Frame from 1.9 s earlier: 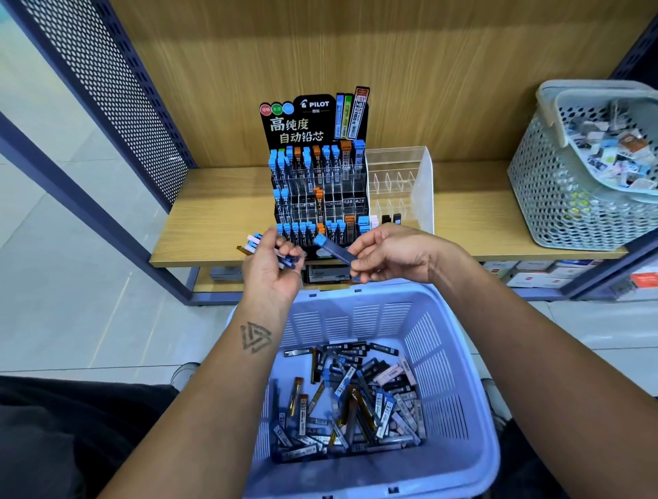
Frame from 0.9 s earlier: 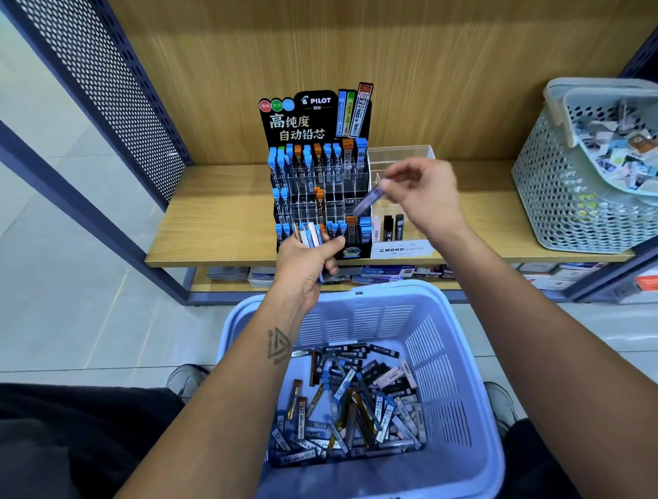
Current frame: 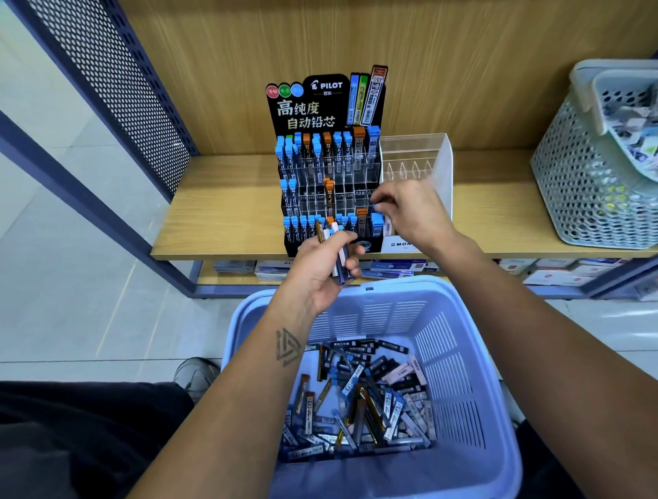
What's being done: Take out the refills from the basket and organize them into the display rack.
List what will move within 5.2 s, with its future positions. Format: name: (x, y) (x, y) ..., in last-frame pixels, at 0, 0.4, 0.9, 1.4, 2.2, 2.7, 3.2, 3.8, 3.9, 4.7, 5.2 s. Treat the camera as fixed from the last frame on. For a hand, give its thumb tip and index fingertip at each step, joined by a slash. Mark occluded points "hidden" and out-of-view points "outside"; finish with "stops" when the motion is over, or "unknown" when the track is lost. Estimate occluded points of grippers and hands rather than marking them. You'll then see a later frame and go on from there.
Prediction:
bunch of lead refill cases: (333, 247) (337, 245) (339, 257) (331, 248) (336, 259) (328, 244) (327, 237) (327, 241) (328, 242) (322, 234) (327, 233)
wide blue-capped refill case: hidden hidden (363, 254) (384, 183) (376, 209) hidden hidden (376, 214) (376, 214) (376, 214) hidden
wide blue-capped refill case: hidden hidden hidden hidden hidden (349, 251) (358, 244) (384, 180) (379, 183) stops
left hand: (355, 239)/(353, 240) (358, 239)/(353, 239) (365, 253)/(369, 251) (353, 246)/(351, 246) (349, 246)/(354, 246) (355, 243)/(359, 245) (359, 244)/(355, 245) (342, 238)/(351, 238) (343, 237)/(350, 238) (344, 232)/(350, 233) (351, 238)/(359, 242)
right hand: (378, 204)/(370, 200) (380, 202)/(371, 200) (368, 234)/(364, 232) (401, 166)/(396, 157) (382, 197)/(376, 191) (352, 220)/(353, 226) (369, 230)/(368, 230) (392, 165)/(388, 154) (388, 167)/(384, 156) (384, 177)/(376, 176) (356, 212)/(355, 215)

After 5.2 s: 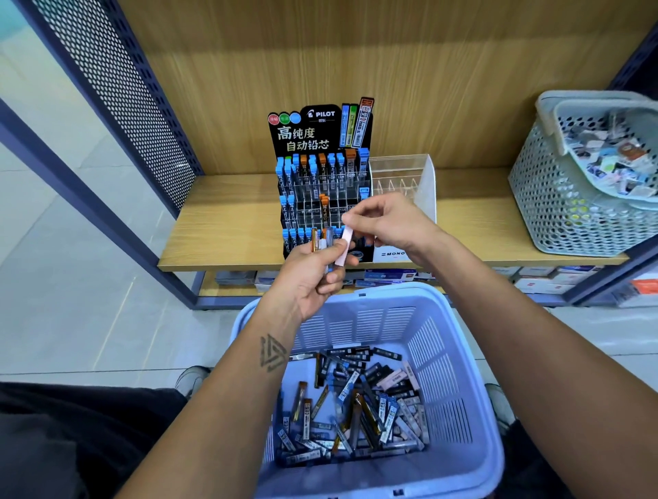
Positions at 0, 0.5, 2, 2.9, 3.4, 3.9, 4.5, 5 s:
bunch of lead refill cases: (322, 242) (316, 240) (339, 255) (338, 279) (297, 254) (279, 257) (278, 246) (292, 245)
pink refill case: (344, 245) (351, 234) (381, 232) hidden hidden hidden hidden hidden
slim blue-capped refill tube: hidden hidden hidden (347, 270) (336, 258) (326, 233) (299, 203) (299, 207)
white refill case: hidden hidden hidden hidden (300, 255) (283, 262) (281, 250) (296, 249)
amber refill tube: hidden hidden hidden (334, 282) (292, 251) (268, 238) (270, 233) (285, 233)
left hand: (343, 247)/(351, 250) (345, 252)/(344, 251) (355, 250)/(363, 252) (357, 272)/(369, 269) (318, 262)/(325, 260) (288, 242)/(300, 241) (280, 241)/(287, 236) (298, 241)/(305, 234)
right hand: (347, 223)/(347, 226) (360, 230)/(355, 221) (382, 227)/(381, 221) (347, 247)/(344, 248) (348, 260)/(345, 257) (327, 245)/(311, 207) (297, 188)/(300, 181) (317, 187)/(307, 186)

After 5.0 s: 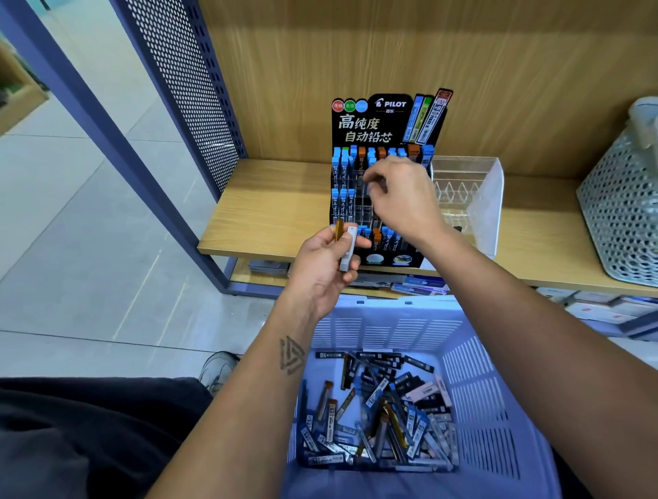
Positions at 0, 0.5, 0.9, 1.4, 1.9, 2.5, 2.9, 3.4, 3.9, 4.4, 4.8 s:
white refill case: (349, 248) (397, 244) (449, 227) (469, 200) (472, 241) stops
amber refill tube: (338, 230) (382, 245) (410, 241) (424, 242) (437, 248) (434, 247) (422, 243) (389, 247) (400, 211) (377, 192) (401, 200)
left hand: (352, 240)/(359, 233) (390, 249)/(399, 247) (415, 253)/(423, 255) (419, 254)/(430, 257) (428, 260)/(440, 262) (427, 259)/(438, 261) (414, 254)/(428, 252) (377, 242)/(367, 233) (350, 233)/(340, 215) (341, 247)/(336, 216) (334, 249)/(340, 214)
right hand: (377, 184)/(366, 182) (409, 231)/(408, 230) (463, 215)/(466, 210) (484, 188)/(483, 182) (480, 231)/(477, 227) (486, 231)/(477, 224) (428, 230)/(426, 230) (397, 257)/(398, 247) (400, 218)/(395, 190) (387, 172)/(388, 166) (406, 179)/(405, 175)

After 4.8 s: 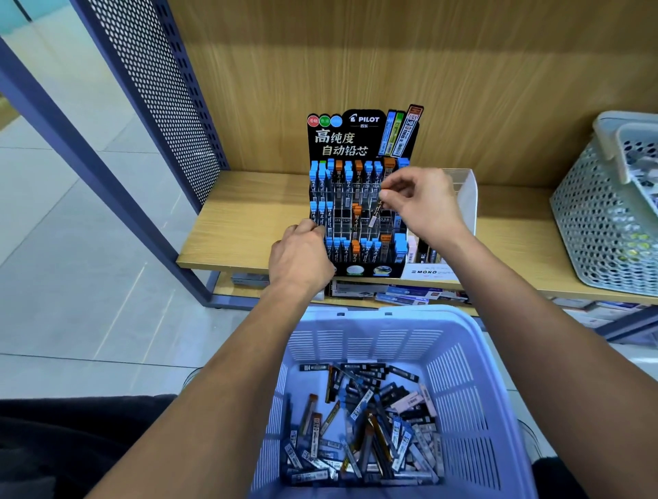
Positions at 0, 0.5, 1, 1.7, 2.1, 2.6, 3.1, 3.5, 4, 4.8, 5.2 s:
amber refill tube: (376, 213) (360, 187) (359, 196) (357, 208) stops
left hand: (312, 262)/(318, 227) (316, 262)/(319, 228) (323, 261)/(319, 228) (319, 258)/(319, 228) (328, 279)/(326, 255) (336, 419)/(325, 402) (364, 443)/(364, 386) (367, 448)/(367, 393) (367, 429)/(359, 398) (358, 415)/(355, 387) (354, 396)/(352, 381)
right hand: (381, 192)/(380, 188) (367, 167)/(365, 161) (366, 181)/(363, 176) (366, 197)/(360, 191) (389, 266)/(379, 265) (382, 417)/(386, 397) (409, 403)/(407, 375) (397, 402)/(399, 378) (401, 427)/(397, 383) (392, 414)/(391, 387) (403, 408)/(388, 385)

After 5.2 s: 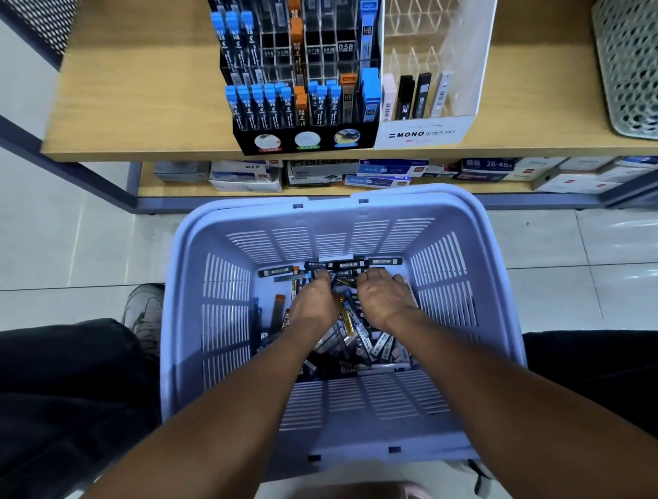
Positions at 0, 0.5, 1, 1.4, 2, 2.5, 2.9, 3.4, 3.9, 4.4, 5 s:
bunch of dark refill cases: hidden (317, 263) (285, 146) (286, 111) (209, 63) (223, 48) (231, 57) (231, 58) (231, 56) (235, 70) (270, 72)
amber refill tube: hidden (346, 261) (341, 146) (330, 132) (324, 42) outside outside outside outside stops
black refill case: hidden hidden (378, 234) (385, 89) outside outside outside outside outside (338, 5) (328, 117)
left hand: (325, 295)/(323, 280) (331, 266)/(324, 265) (340, 156)/(330, 170) (334, 138)/(318, 144) (253, 71)/(239, 75) (258, 61)/(244, 61) (268, 74)/(259, 72) (271, 78)/(258, 71) (272, 74)/(257, 73) (282, 87)/(263, 84) (317, 94)/(301, 99)
right hand: (379, 301)/(364, 280) (355, 284)/(349, 284) (337, 199)/(328, 222) (343, 94)/(347, 102) outside outside outside outside outside (331, 35)/(317, 37) (344, 129)/(336, 113)

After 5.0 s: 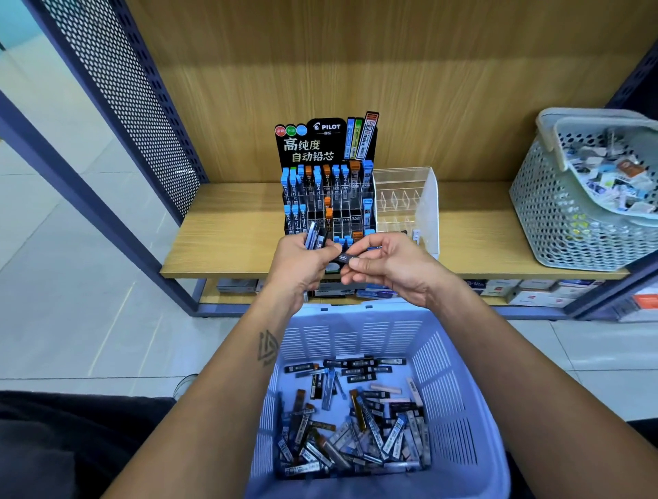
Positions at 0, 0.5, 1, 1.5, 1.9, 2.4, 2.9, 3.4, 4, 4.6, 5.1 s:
bunch of dark refill cases: (316, 237) (331, 235) (343, 233) (371, 245) (363, 244) (362, 248) (365, 247) (363, 267) (360, 245) (369, 249) (362, 249)
black refill case: (345, 258) (369, 249) (379, 247) (411, 242) (419, 229) (406, 242) stops
black refill case: hidden hidden hidden hidden hidden hidden hidden (374, 260) (390, 248) (396, 247) (412, 232)
left hand: (339, 247)/(331, 249) (353, 243)/(339, 241) (363, 243)/(361, 237) (389, 256)/(386, 257) (379, 251)/(379, 254) (376, 255)/(375, 258) (382, 259)/(382, 261) (378, 268)/(384, 266) (377, 263)/(372, 253) (388, 263)/(383, 255) (379, 267)/(375, 259)
right hand: (354, 265)/(350, 256) (384, 255)/(379, 245) (383, 269)/(384, 248) (422, 240)/(420, 229) (424, 224)/(421, 212) (410, 240)/(407, 231) (417, 240)/(411, 235) (381, 249)/(380, 243) (406, 252)/(401, 236) (410, 239)/(411, 227) (418, 226)/(421, 215)

